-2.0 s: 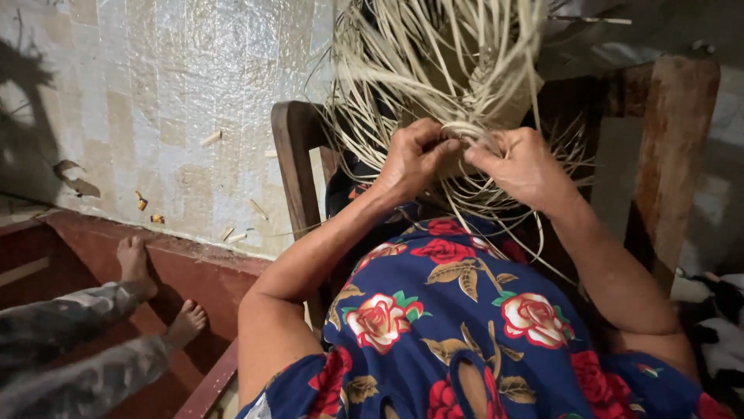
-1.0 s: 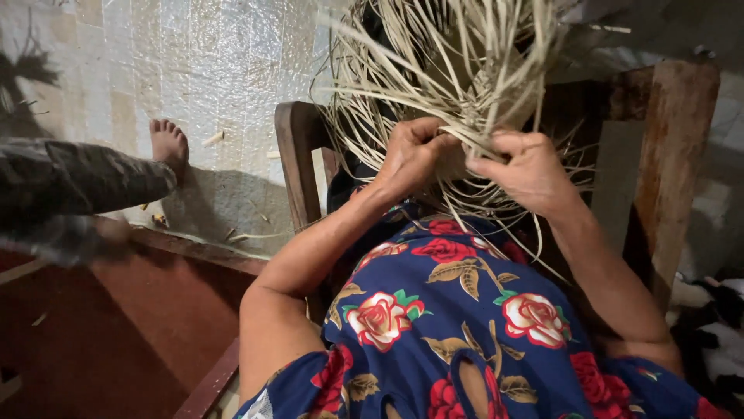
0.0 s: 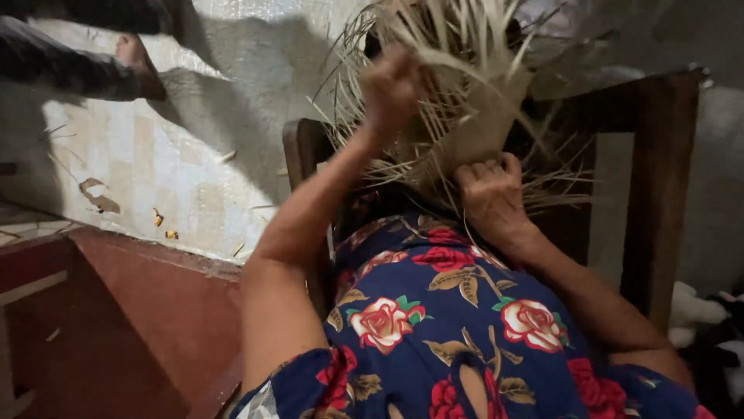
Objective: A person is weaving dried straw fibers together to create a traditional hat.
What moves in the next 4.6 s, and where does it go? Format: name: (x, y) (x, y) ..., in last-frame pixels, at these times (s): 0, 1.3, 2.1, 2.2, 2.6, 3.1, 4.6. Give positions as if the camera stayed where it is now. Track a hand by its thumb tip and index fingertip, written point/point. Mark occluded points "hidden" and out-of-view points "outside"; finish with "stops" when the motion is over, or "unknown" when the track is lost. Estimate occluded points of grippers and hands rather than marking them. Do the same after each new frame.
partly woven straw hat: (459, 111) (445, 108) (421, 111) (422, 107) (434, 99) (411, 82) (435, 112)
left hand: (410, 56)/(420, 64) (445, 156)/(413, 172) (457, 175)/(433, 185) (447, 175)/(441, 174) (432, 167)/(430, 175) (454, 93)/(452, 68) (444, 140)/(436, 129)
right hand: (474, 182)/(468, 186) (566, 194)/(561, 164) outside/(278, 2) (275, 21)/outside (467, 53)/(467, 39) (442, 90)/(440, 75) (499, 77)/(482, 66)

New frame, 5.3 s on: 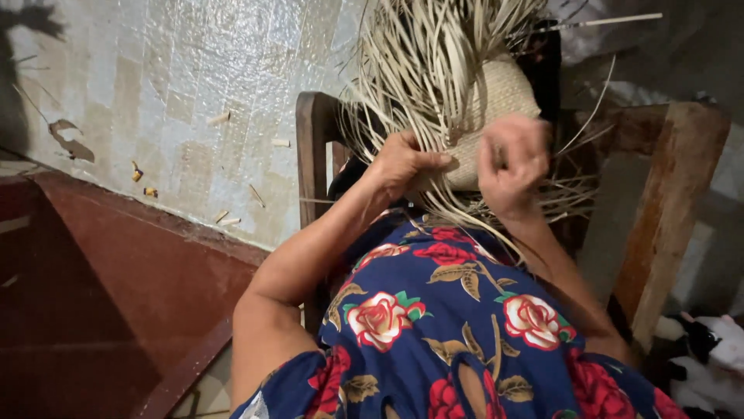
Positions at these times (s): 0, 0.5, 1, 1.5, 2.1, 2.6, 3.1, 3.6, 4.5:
left hand: (453, 161)/(445, 152) (454, 155)/(440, 156) (454, 142)/(432, 158) (448, 171)/(439, 167) (427, 166)/(427, 164) (426, 161)/(432, 158) (439, 157)/(442, 154) (441, 159)/(444, 159) (447, 158)/(450, 158)
right hand: (484, 135)/(483, 130) (455, 149)/(449, 140) (418, 177)/(414, 169) (445, 175)/(450, 181) (454, 169)/(459, 165) (427, 144)/(431, 136) (429, 166)/(431, 162) (452, 164)/(468, 168) (459, 172)/(468, 158)

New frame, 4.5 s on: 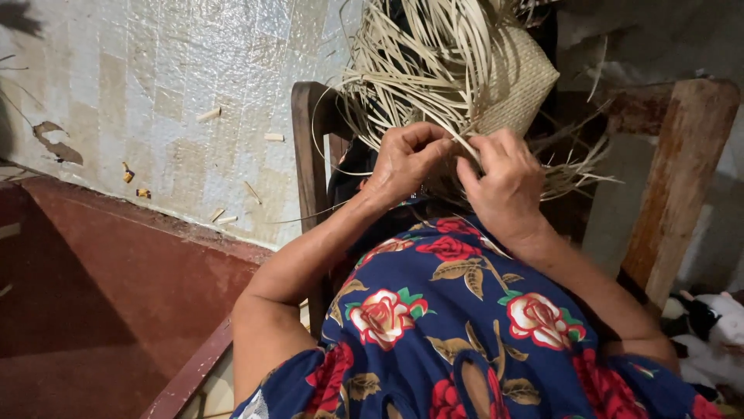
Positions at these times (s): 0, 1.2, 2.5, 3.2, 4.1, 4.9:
left hand: (451, 144)/(454, 145) (452, 143)/(450, 142) (456, 149)/(447, 149) (466, 146)/(458, 148) stops
right hand: (463, 159)/(472, 144) (478, 127)/(463, 105) (477, 140)/(472, 135) (459, 168)/(470, 157) (474, 135)/(478, 130) (475, 161)/(484, 159)

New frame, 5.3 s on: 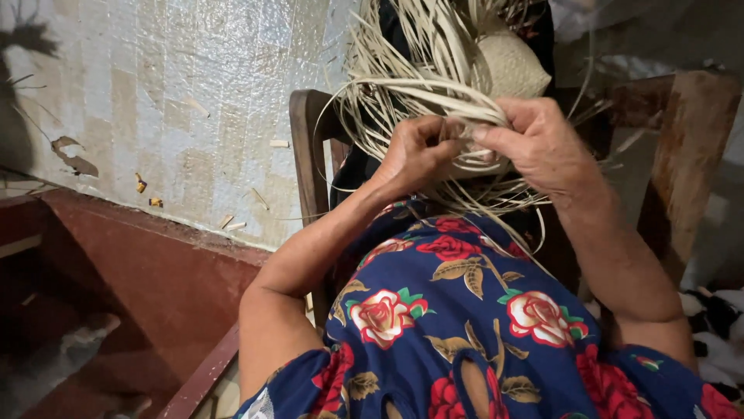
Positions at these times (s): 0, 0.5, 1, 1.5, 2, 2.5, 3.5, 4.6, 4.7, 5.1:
partly woven straw hat: (465, 88) (465, 90) (468, 87) (466, 98) (465, 92) (465, 95) (465, 90) (457, 102) (456, 102) (458, 87)
left hand: (461, 144)/(448, 151) (450, 144)/(449, 156) (461, 135)/(461, 128) outside (461, 133)/(434, 146) (463, 129)/(457, 131) (444, 115)/(437, 137) (431, 148)/(425, 140) (429, 149)/(426, 145) (424, 150)/(432, 143)
right hand: (468, 137)/(470, 129) (456, 165)/(470, 163) (455, 175)/(476, 144) (483, 183)/(478, 190) (467, 185)/(471, 189) (523, 133)/(521, 120) (407, 188)/(415, 196) (453, 169)/(457, 171) (451, 171)/(455, 172) (427, 139)/(424, 129)

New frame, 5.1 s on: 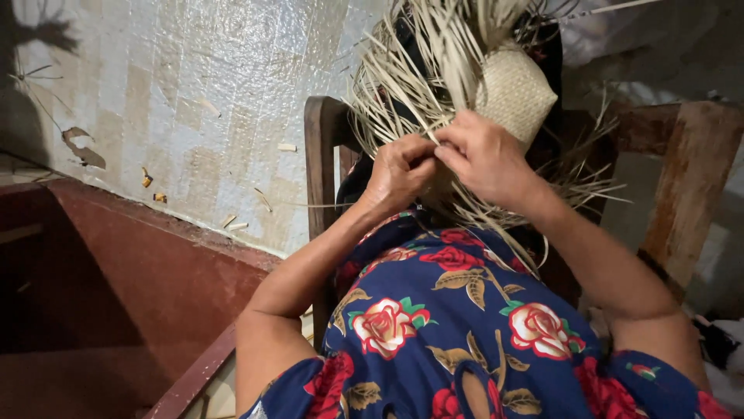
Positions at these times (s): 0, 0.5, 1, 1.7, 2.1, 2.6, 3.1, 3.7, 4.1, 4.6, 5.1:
left hand: (434, 161)/(443, 155) (444, 154)/(444, 157) (447, 154)/(443, 161) (460, 170)/(450, 168) (449, 157)/(446, 160) (463, 159)/(463, 157) (468, 167)/(461, 170) (474, 155)/(471, 156) (474, 167)/(459, 169) (469, 161)/(463, 164) (471, 160)/(462, 161)
right hand: (439, 150)/(436, 141) (435, 140)/(436, 135) (443, 204)/(458, 204) (477, 150)/(463, 136) (457, 175)/(461, 165) (468, 182)/(480, 177) (484, 156)/(478, 129) (478, 188)/(489, 191) (480, 171)/(477, 167) (469, 166)/(477, 151) (483, 174)/(499, 188)

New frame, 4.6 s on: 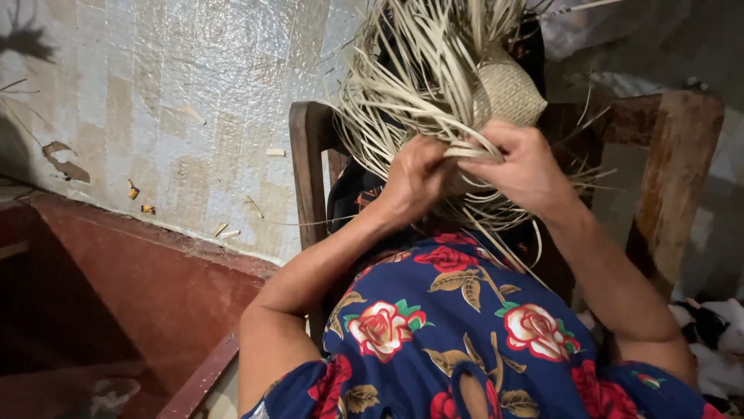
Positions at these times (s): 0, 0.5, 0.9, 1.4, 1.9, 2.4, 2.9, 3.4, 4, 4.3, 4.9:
left hand: (457, 161)/(450, 165) (458, 160)/(450, 162) (461, 162)/(450, 165) (452, 156)/(448, 163) (457, 146)/(457, 148) (375, 19)/(385, 18) (419, 124)/(417, 128) (416, 126)/(418, 139) (434, 147)/(435, 160) (440, 152)/(434, 167) (447, 144)/(432, 173)
right hand: (457, 167)/(464, 151) (471, 174)/(487, 187) (469, 159)/(476, 164) (463, 184)/(471, 178) (457, 195)/(476, 155) (490, 207)/(484, 213) (481, 201)/(481, 205) (475, 192)/(469, 176) (486, 180)/(490, 183) (480, 179)/(487, 184) (476, 182)/(485, 185)

